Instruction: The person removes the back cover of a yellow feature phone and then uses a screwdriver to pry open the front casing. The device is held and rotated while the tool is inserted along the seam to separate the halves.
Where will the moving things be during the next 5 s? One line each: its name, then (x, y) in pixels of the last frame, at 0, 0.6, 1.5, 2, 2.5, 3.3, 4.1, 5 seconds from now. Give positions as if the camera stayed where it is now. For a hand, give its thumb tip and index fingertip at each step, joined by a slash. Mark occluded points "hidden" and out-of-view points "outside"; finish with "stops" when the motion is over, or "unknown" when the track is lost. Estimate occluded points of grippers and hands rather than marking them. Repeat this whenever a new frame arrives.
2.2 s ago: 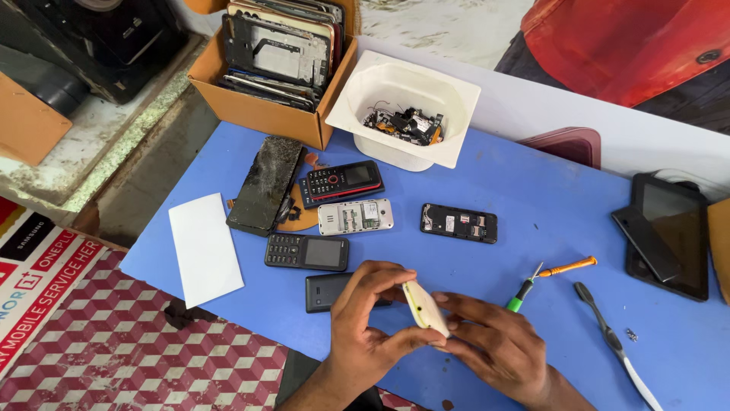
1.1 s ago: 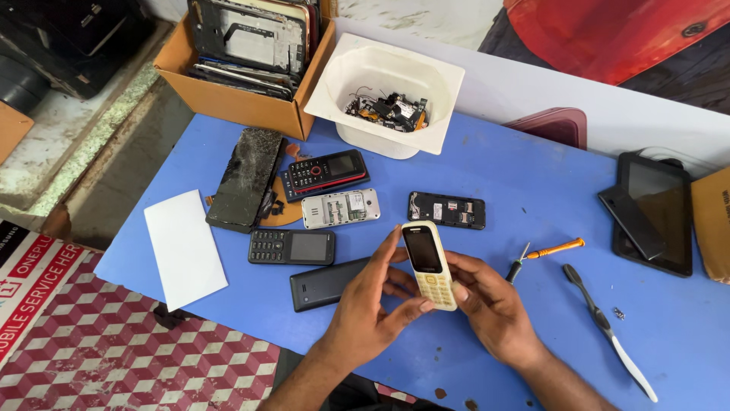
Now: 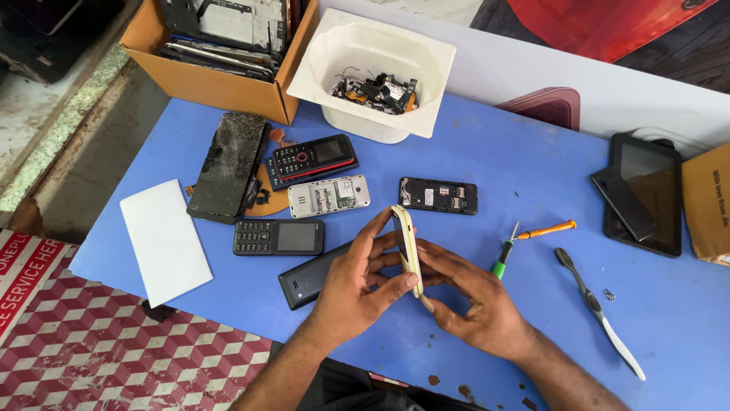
yellow feature phone with cream front: (407, 251) (405, 255) (368, 244) (386, 262) (420, 285) (419, 286) (410, 281) (429, 286)
cream phone back cover: (413, 250) (411, 254) (369, 240) (388, 259) (424, 281) (422, 283) (415, 278) (436, 285)
left hand: (413, 280)/(384, 210) (411, 283)/(377, 208) (342, 240)/(359, 194) (358, 246)/(388, 221) (394, 261)/(430, 258) (393, 260)/(432, 260) (415, 311)/(392, 230) (436, 319)/(429, 254)
right hand: (428, 307)/(421, 250) (429, 312)/(421, 259) (456, 275)/(453, 258) (449, 298)/(449, 279) (445, 312)/(438, 286) (441, 313)/(436, 284) (434, 316)/(430, 290) (440, 309)/(445, 274)

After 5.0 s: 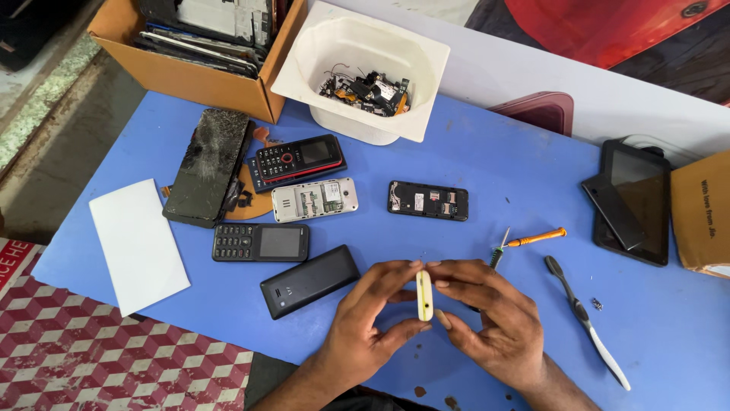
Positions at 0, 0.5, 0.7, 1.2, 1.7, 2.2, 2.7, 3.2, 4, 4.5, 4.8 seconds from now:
yellow feature phone with cream front: (423, 296) (413, 300) (404, 297) (388, 292) (387, 282) (390, 287) (407, 295) (409, 290) (407, 287) (405, 270) (405, 271)
cream phone back cover: (430, 295) (417, 299) (408, 295) (392, 289) (389, 277) (393, 283) (415, 299) (420, 300) hidden hidden hidden
left hand: (429, 328)/(424, 263) (408, 300)/(402, 270) (397, 293)/(384, 257) (384, 292)/(341, 243) (374, 293)/(347, 234) (387, 301)/(360, 241) (417, 320)/(385, 260) (417, 316)/(400, 263) (412, 307)/(420, 264) (411, 297)/(417, 260) (413, 305)/(415, 261)
right hand: (434, 320)/(440, 284) (420, 350)/(433, 311) (416, 348)/(425, 323) (422, 333)/(428, 313) (418, 304)/(433, 297) (423, 322)/(414, 288) (424, 337)/(424, 287) (432, 326)/(427, 281) (444, 317)/(428, 278) (444, 310)/(432, 277) (440, 316)/(427, 276)

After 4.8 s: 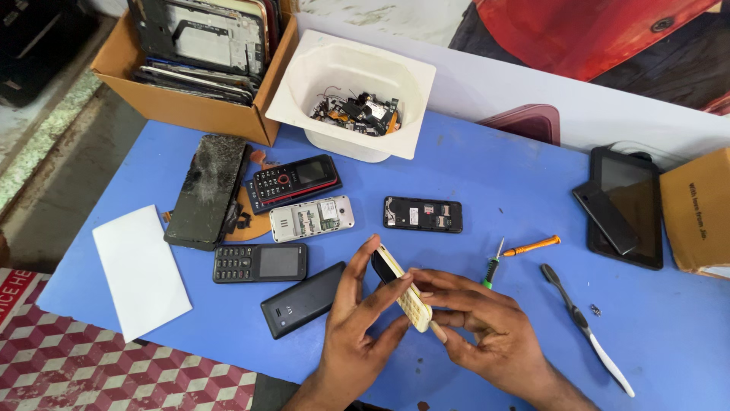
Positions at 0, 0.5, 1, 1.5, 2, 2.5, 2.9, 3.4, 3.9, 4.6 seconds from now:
yellow feature phone with cream front: (401, 288) (393, 289) (395, 298) (393, 297) (387, 292) (382, 293) (383, 294) (381, 293) (379, 292) (382, 287)
cream phone back cover: hidden (398, 289) (399, 296) (398, 296) (392, 290) (387, 291) (387, 292) (385, 290) stops
left hand: (411, 321)/(411, 277) (411, 333)/(396, 279) (398, 329)/(387, 262) (404, 330)/(384, 261) (406, 329)/(384, 267) (403, 335)/(377, 266) (404, 336)/(378, 265) (407, 336)/(373, 259) (406, 337)/(362, 258) (403, 337)/(356, 251)
right hand: (438, 331)/(423, 292) (425, 334)/(414, 310) (423, 343)/(412, 305) (416, 346)/(407, 307) (411, 340)/(405, 305) (411, 341)/(403, 309) (409, 342)/(404, 313) (405, 340)/(404, 316) (408, 340)/(403, 309) (412, 336)/(405, 309)

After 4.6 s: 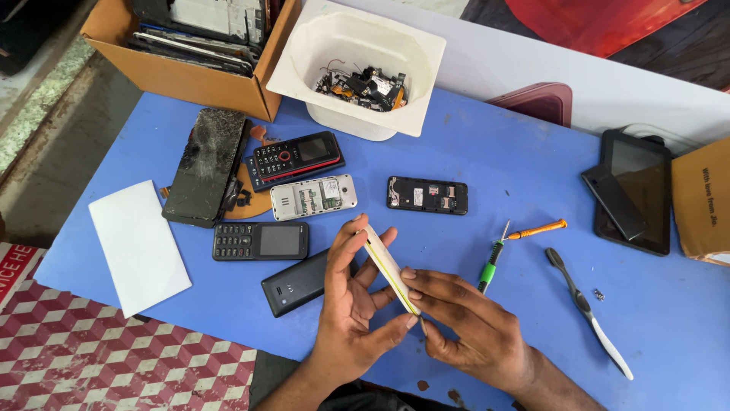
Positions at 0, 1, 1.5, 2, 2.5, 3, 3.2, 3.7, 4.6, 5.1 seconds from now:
left hand: (410, 320)/(364, 233) (403, 303)/(363, 223) (402, 301)/(367, 228) (406, 302)/(361, 225) (408, 301)/(357, 225) (408, 300)/(355, 226) (408, 300)/(354, 227) (413, 302)/(358, 234) stops
right hand: (419, 320)/(413, 292) (425, 321)/(415, 292) (421, 323)/(416, 294) (421, 319)/(414, 291) (420, 319)/(412, 290) (420, 316)/(411, 287) (420, 315)/(413, 286) (422, 314)/(411, 281) (422, 311)/(416, 284) (421, 316)/(418, 274)

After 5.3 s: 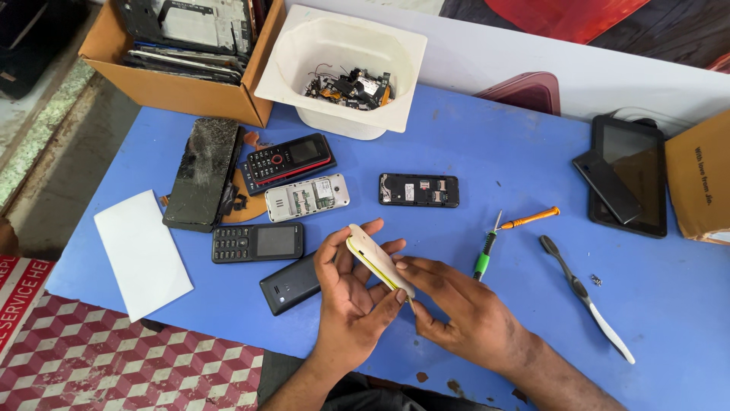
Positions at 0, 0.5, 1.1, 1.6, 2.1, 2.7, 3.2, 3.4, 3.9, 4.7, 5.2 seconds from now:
yellow feature phone with cream front: (378, 264) (372, 264) (373, 264) (375, 265) (383, 272) (386, 276) (386, 276) (387, 276) (391, 277) (400, 291) (403, 291)
cream phone back cover: (382, 260) (375, 260) (377, 262) (377, 262) (385, 270) (388, 274) (389, 273) (389, 274) (394, 275) (403, 288) (424, 271)
left hand: (404, 295)/(351, 228) (382, 287)/(347, 218) (378, 282)/(353, 222) (377, 280)/(358, 221) (380, 291)/(374, 223) (375, 295)/(377, 224) (376, 291)/(375, 226) (376, 294)/(376, 226) (377, 293)/(381, 228) (387, 304)/(395, 236) (382, 298)/(401, 242)
right hand: (412, 308)/(404, 265) (412, 311)/(409, 273) (414, 306)/(410, 270) (413, 307)/(411, 281) (412, 318)/(419, 307) (416, 307)/(428, 289) (420, 309)/(435, 294) (420, 310)/(432, 297) (420, 314)/(427, 298) (428, 306)/(428, 295) (440, 286)/(451, 272)

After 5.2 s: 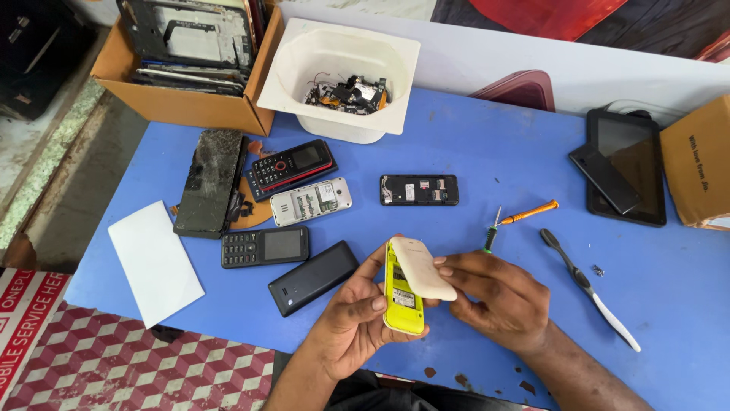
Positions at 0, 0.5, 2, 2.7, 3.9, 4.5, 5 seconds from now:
yellow feature phone with cream front: (403, 290) (416, 295) (395, 266) (409, 266) (392, 274) (387, 272) (384, 270)
cream phone back cover: (422, 268) (470, 226) (462, 215) (462, 231) (462, 231) (458, 242) (470, 249)
green and black screwdriver: (488, 244) (488, 244) (492, 232) (500, 230) (491, 236) stops
left hand: (382, 296)/(400, 242) (403, 311)/(413, 243) (387, 279)/(383, 232) (397, 279)/(392, 226) (387, 289)/(383, 255) (378, 283)/(375, 249) (366, 273)/(373, 247)
right hand: (439, 284)/(449, 269) (503, 237)/(501, 223) (508, 195)/(510, 184) (507, 192)/(513, 177) (484, 237)/(492, 208) (489, 237)/(499, 202) (494, 233)/(500, 201)

